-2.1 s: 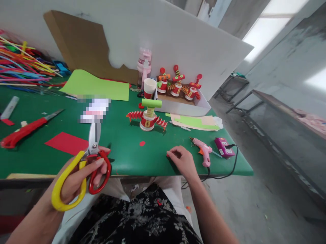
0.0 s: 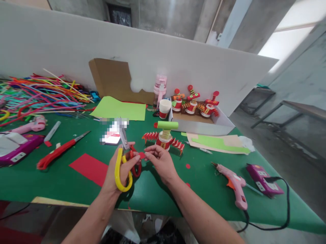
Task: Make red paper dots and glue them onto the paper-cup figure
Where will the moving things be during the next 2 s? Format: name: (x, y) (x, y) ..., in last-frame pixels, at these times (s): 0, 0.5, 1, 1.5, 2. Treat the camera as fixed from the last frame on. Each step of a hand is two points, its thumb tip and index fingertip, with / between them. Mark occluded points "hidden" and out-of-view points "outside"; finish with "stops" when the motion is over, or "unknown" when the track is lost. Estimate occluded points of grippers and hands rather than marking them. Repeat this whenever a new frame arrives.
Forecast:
right hand: (144, 152)/(145, 151) (142, 156)/(146, 157) (143, 156)/(147, 156) (142, 159)/(146, 158) (144, 155)/(145, 157)

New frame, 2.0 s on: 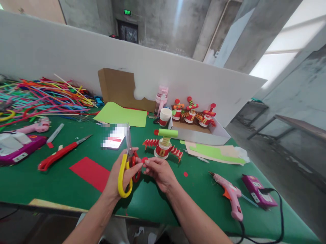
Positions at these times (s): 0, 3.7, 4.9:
scissors with yellow and red handles: (129, 157) (146, 240) (132, 205)
left hand: (143, 162)/(136, 149) outside/(144, 225) (115, 204)/(119, 190)
right hand: (145, 160)/(145, 163) (174, 213)/(174, 211) (193, 190)/(188, 186)

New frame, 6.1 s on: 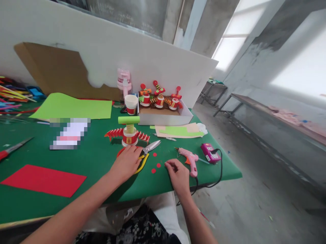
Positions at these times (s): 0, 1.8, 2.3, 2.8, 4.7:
scissors with yellow and red handles: (143, 153) outside stops
red paper sheet: (45, 181) (58, 180) hidden hidden (9, 192)
left hand: (138, 159)/(142, 153) (79, 197)/(75, 174) unknown
right hand: (166, 162)/(165, 166) (138, 175)/(136, 179) (137, 177)/(135, 181) (126, 172)/(121, 172) (140, 188)/(138, 193)

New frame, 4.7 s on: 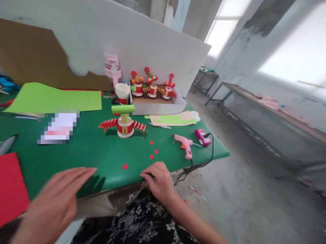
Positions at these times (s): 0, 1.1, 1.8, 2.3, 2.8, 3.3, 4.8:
white pen: (164, 127) (164, 127) (160, 119) (129, 162) (120, 160) (135, 160) (136, 160)
beige paper strip: (172, 120) (172, 120) (168, 127) (167, 133) stops
light green paper strip: (171, 119) (171, 119) (170, 124) (166, 129) stops
left hand: (70, 190)/(89, 164) (106, 177)/(121, 165) (111, 180)/(129, 167) (109, 177)/(127, 166) (111, 179)/(128, 167) stops
right hand: (142, 172)/(141, 176) (169, 126)/(166, 125) (168, 115)/(166, 115) (152, 141)/(159, 145) (140, 141)/(140, 143) (129, 152)/(135, 153) (127, 158)/(132, 162)

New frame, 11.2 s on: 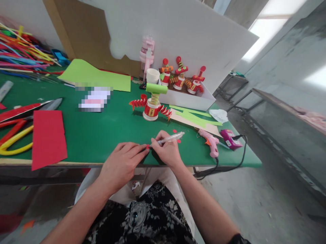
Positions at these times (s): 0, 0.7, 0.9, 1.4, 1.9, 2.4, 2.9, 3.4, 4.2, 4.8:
white pen: (169, 138) (169, 139) (169, 139) (168, 139) (174, 133) (172, 135) (172, 143) stops
right hand: (152, 139)/(158, 145) (152, 139)/(157, 145) (152, 139)/(157, 144) (151, 139)/(157, 145) (161, 127)/(166, 136) (156, 131)/(161, 139) (153, 139)/(160, 143) stops

